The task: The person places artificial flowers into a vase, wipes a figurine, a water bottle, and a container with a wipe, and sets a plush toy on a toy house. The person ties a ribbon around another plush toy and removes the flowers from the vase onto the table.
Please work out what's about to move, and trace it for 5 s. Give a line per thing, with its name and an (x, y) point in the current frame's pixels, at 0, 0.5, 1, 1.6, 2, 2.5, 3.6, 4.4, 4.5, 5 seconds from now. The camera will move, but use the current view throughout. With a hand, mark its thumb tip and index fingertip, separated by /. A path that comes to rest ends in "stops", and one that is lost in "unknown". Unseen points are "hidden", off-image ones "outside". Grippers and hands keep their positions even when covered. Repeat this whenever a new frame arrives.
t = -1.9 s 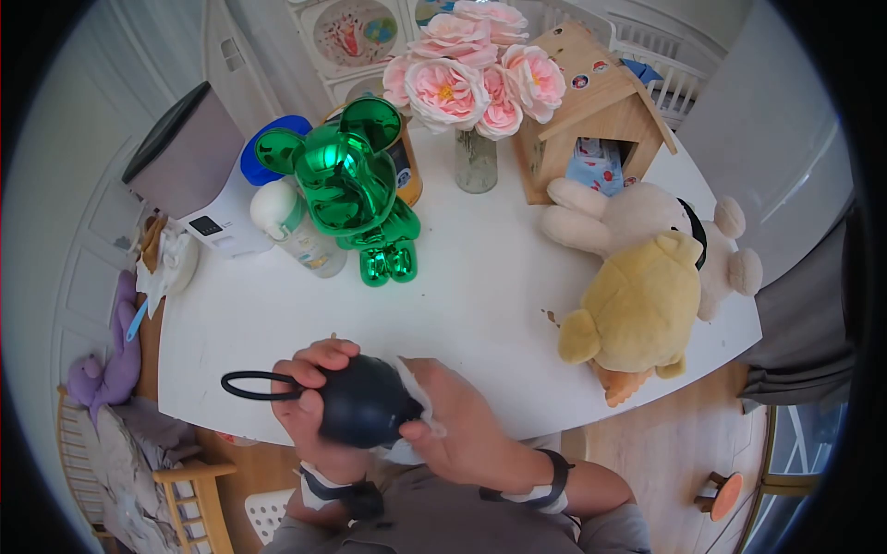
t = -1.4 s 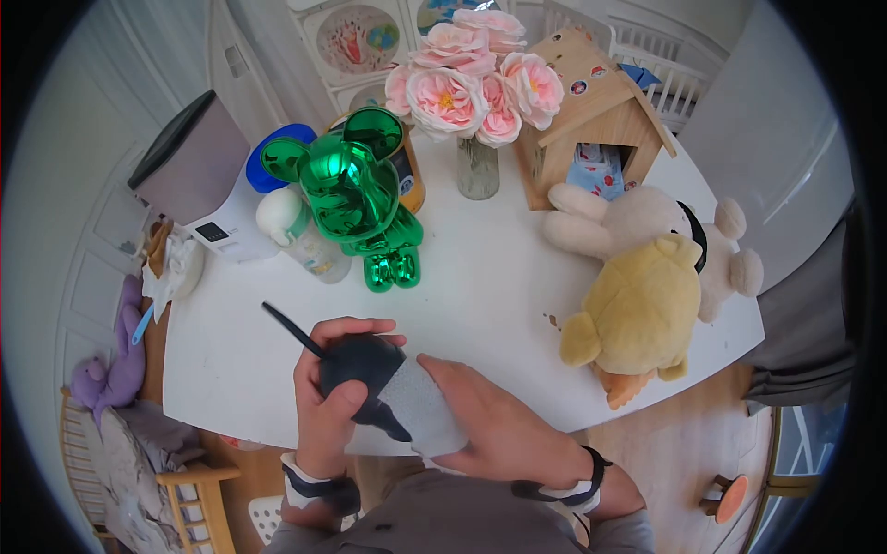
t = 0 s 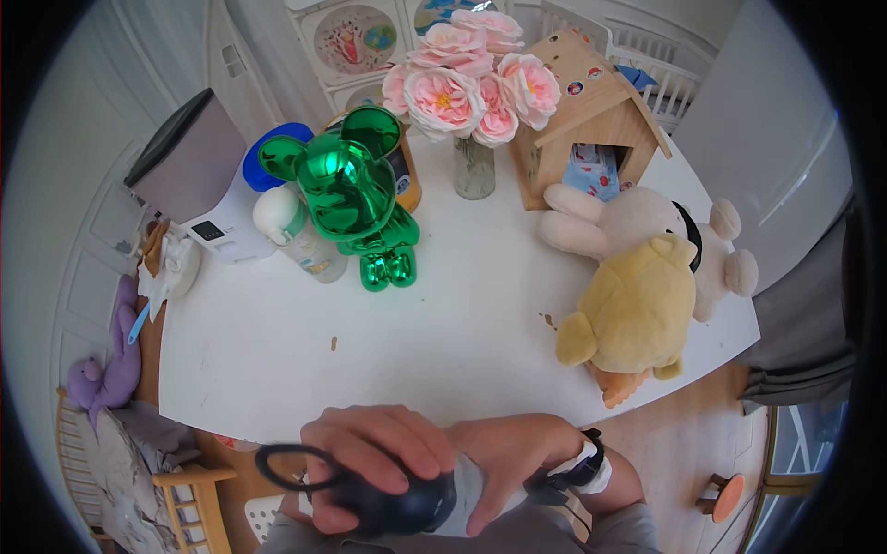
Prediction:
stacked container with black domed lid and loop: (416, 488) (425, 402) (432, 453) (416, 414) (414, 457) (405, 403) (384, 380) (401, 403) (396, 404) (385, 471)
white wipe: (468, 492) (453, 411) (467, 465) (442, 423) (452, 470) (435, 416) (413, 398) (437, 416) (427, 421) (428, 490)
left hand: (342, 513)/(389, 478) (394, 423)/(378, 346) (355, 485)/(384, 415) (376, 420)/(371, 366) (296, 432)/(364, 423) (367, 418)/(361, 340) (285, 350)/(303, 310) (285, 392)/(326, 319) (293, 393)/(324, 326) (241, 451)/(297, 407)
right hand: (467, 530)/(404, 467) (437, 441)/(457, 362) (450, 501)/(418, 431) (425, 452)/(438, 375) (438, 514)/(404, 446) (415, 444)/(431, 364) (415, 430)/(427, 356) (427, 449)/(431, 374) (421, 444)/(427, 373) (432, 518)/(384, 459)

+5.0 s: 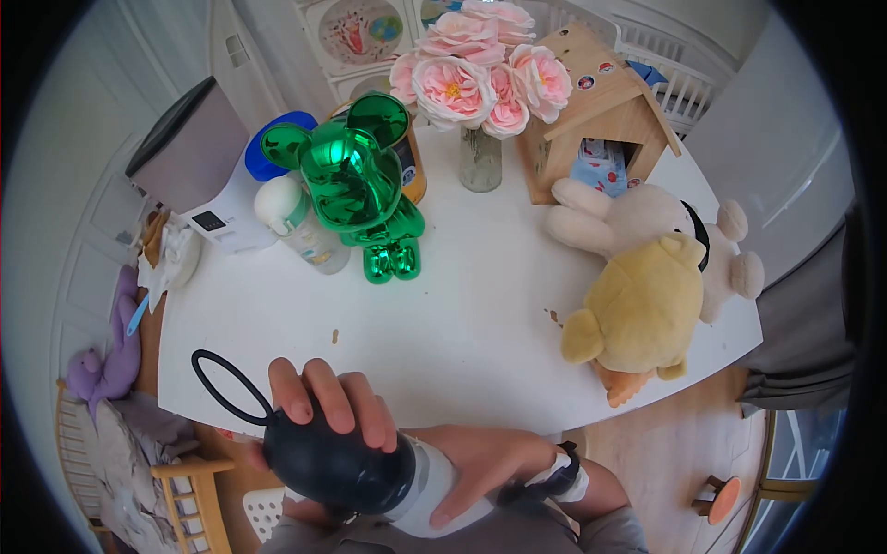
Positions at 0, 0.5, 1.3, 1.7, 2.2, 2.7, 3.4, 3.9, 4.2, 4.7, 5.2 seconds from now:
stacked container with black domed lid and loop: (388, 471) (399, 409) (401, 392) (391, 440) (383, 373) (407, 402) (396, 392) (384, 389) (399, 398) (389, 383) (407, 411)
white wipe: (431, 489) (429, 420) (438, 420) (430, 471) (397, 437) (400, 411) (428, 441) (393, 405) (393, 402) (390, 383) (430, 390)
left hand: (240, 451)/(299, 406) (281, 386)/(317, 333) (298, 390)/(364, 330) (280, 444)/(351, 324) (305, 354)/(378, 323) (413, 419)/(400, 352) (306, 371)/(377, 328) (309, 390)/(362, 327) (375, 379)/(379, 328) (347, 376)/(377, 351) (373, 438)/(380, 340)
right hand: (435, 518)/(386, 457) (420, 450)/(434, 379) (416, 454)/(431, 383) (434, 497)/(398, 440) (407, 473)/(405, 386) (402, 420)/(387, 336) (415, 437)/(467, 356) (373, 430)/(398, 308) (377, 383)/(408, 305) (397, 462)/(363, 403) (399, 398)/(397, 320)

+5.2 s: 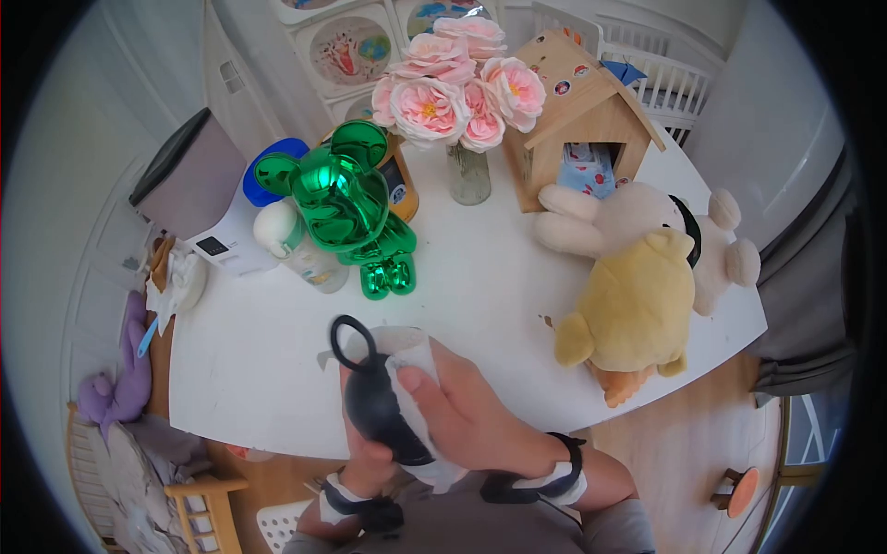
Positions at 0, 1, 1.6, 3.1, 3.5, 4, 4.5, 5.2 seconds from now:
stacked container with black domed lid and loop: (398, 415) (404, 406) (386, 406) (377, 405) (372, 420) (399, 426) (393, 412) (410, 416)
white wipe: (417, 395) (423, 420) (411, 409) (361, 402) (385, 419) (401, 445) (408, 442) (426, 424)
left hand: (365, 442)/(373, 351) (390, 387)/(391, 343) (337, 421)/(349, 344) (329, 412)/(345, 348) (326, 429)/(357, 346) (374, 457)/(368, 351) (345, 412)/(359, 346) (437, 468)/(396, 365)
right hand: (387, 402)/(385, 331) (421, 390)/(396, 335) (406, 395)/(390, 338) (394, 455)/(360, 374) (386, 466)/(371, 370) (397, 449)/(385, 363) (384, 456)/(420, 350) (432, 383)/(405, 371)

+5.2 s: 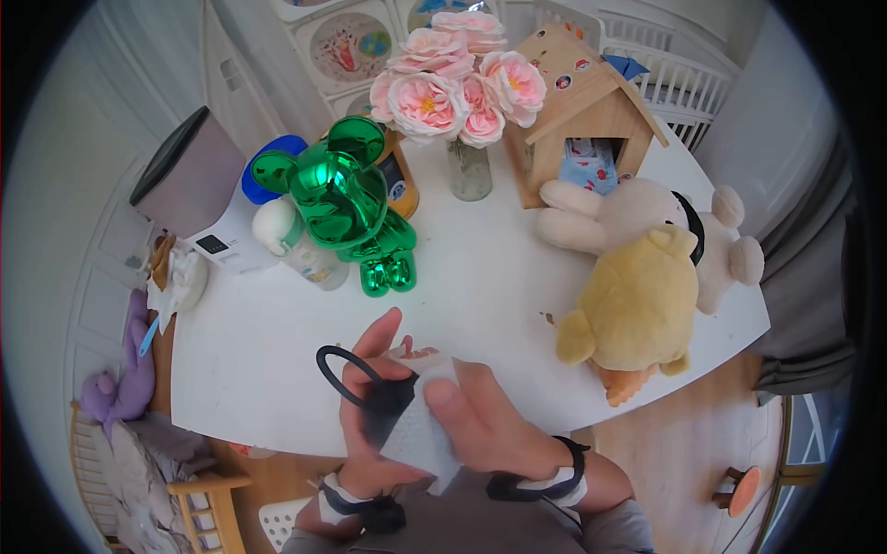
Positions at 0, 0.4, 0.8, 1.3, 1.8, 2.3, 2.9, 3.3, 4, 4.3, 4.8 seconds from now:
stacked container with black domed lid and loop: (407, 417) (395, 401) (372, 394) (376, 379) (398, 443) (391, 416) (398, 393) (391, 411) (381, 413) (392, 407) (377, 400)
white wipe: (423, 425) (402, 411) (411, 420) (423, 401) (435, 464) (434, 430) (425, 426) (396, 421) (408, 440) (396, 431) (379, 411)
left hand: (434, 469)/(394, 365) (368, 427)/(363, 339) (274, 385)/(291, 318) (295, 363)/(311, 308) (357, 489)/(366, 408) (271, 395)/(311, 355) (325, 391)/(357, 335) (345, 424)/(374, 349) (307, 389)/(372, 345) (319, 387)/(370, 345) (277, 388)/(333, 340)
right hand: (428, 384)/(402, 371) (380, 431)/(402, 357) (405, 453)/(423, 369) (427, 438)/(439, 351) (409, 481)/(400, 397) (421, 466)/(421, 387) (418, 458)/(445, 365) (381, 450)/(393, 329) (391, 420)/(391, 336) (388, 425)/(391, 331) (380, 450)/(381, 352)

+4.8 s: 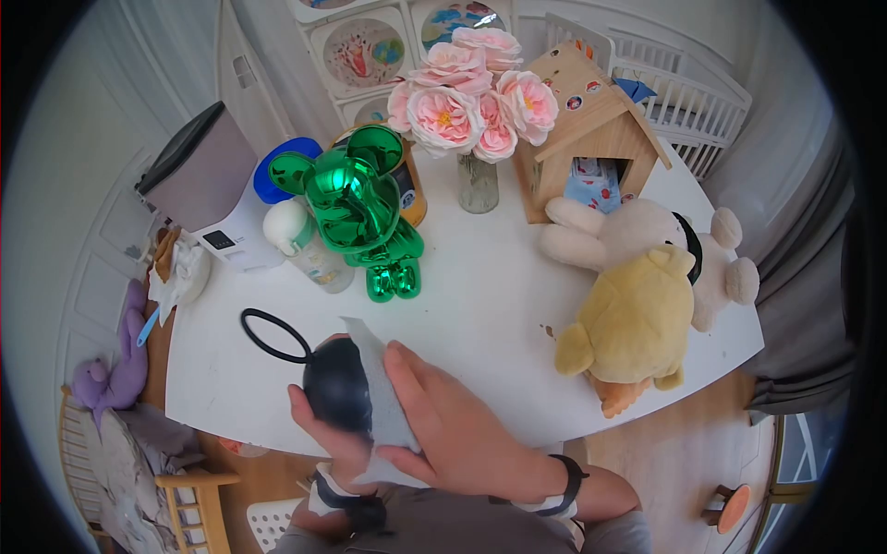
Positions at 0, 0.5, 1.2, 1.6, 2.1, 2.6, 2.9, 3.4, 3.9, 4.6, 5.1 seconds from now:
stacked container with black domed lid and loop: (381, 402) (373, 427) (366, 404) (365, 400) (399, 433) (352, 402) (364, 398) (376, 397) (414, 430) (411, 411) (421, 403)
white wipe: (387, 411) (419, 439) (420, 427) (428, 426) (461, 415) (455, 445) (467, 434) (397, 419) (419, 449) (416, 439) (396, 419)
left hand: (283, 385)/(341, 341) (284, 443)/(345, 365) (244, 381)/(305, 332) (255, 372)/(326, 336) (301, 524)/(298, 404) (242, 453)/(263, 357) (249, 389)/(299, 331) (301, 361)/(358, 340) (385, 398)/(405, 355) (358, 453)/(336, 324) (430, 393)/(385, 338)
right hand: (385, 449)/(392, 354) (391, 433)/(404, 360) (414, 460)/(425, 383) (410, 448)/(432, 382) (447, 394)/(422, 375) (437, 437)/(430, 409) (454, 441)/(464, 375) (401, 459)/(403, 377) (402, 413)/(375, 363) (393, 429)/(387, 382) (392, 412)/(400, 402)

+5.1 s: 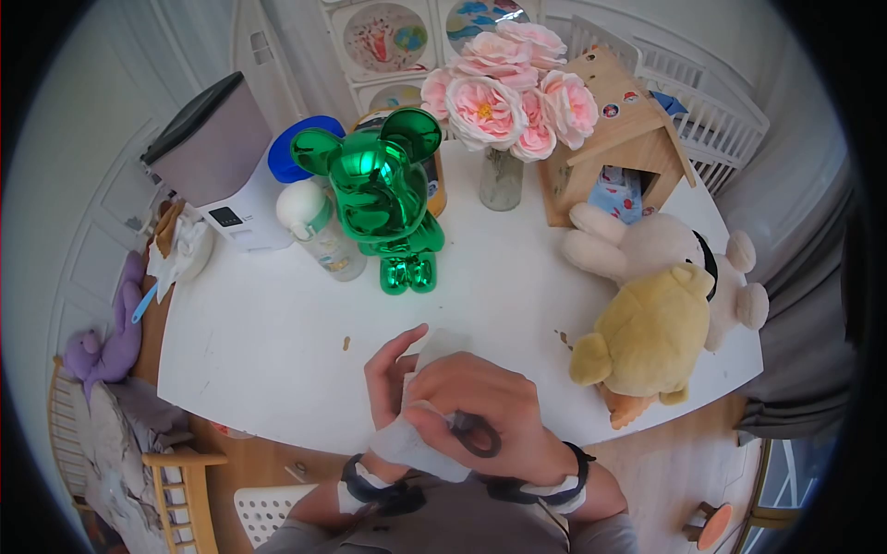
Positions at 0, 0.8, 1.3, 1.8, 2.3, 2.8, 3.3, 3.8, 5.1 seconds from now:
stacked container with black domed lid and loop: (443, 409) (441, 412) (448, 415) (449, 403) (446, 403) (454, 400) (447, 402) (425, 420) (415, 430)
white wipe: (420, 427) (444, 453) (422, 415) (548, 433) (556, 412) (511, 418) (488, 392) (437, 430) (446, 441)
left hand: (451, 397)/(405, 337) (457, 441)/(444, 378) (449, 415)/(454, 367) (474, 442)/(456, 371) (438, 442)/(420, 352) (434, 431)/(431, 359) (486, 434)/(430, 362) (432, 454)/(401, 374) (315, 416)/(372, 362)
right hand: (415, 418)/(426, 409) (408, 433)/(413, 420) (400, 472)/(445, 456) (697, 458)/(645, 441) (625, 391)/(593, 382) (534, 387)/(545, 378) (508, 351)/(537, 347) (420, 450)/(419, 383) (419, 469)/(434, 380)

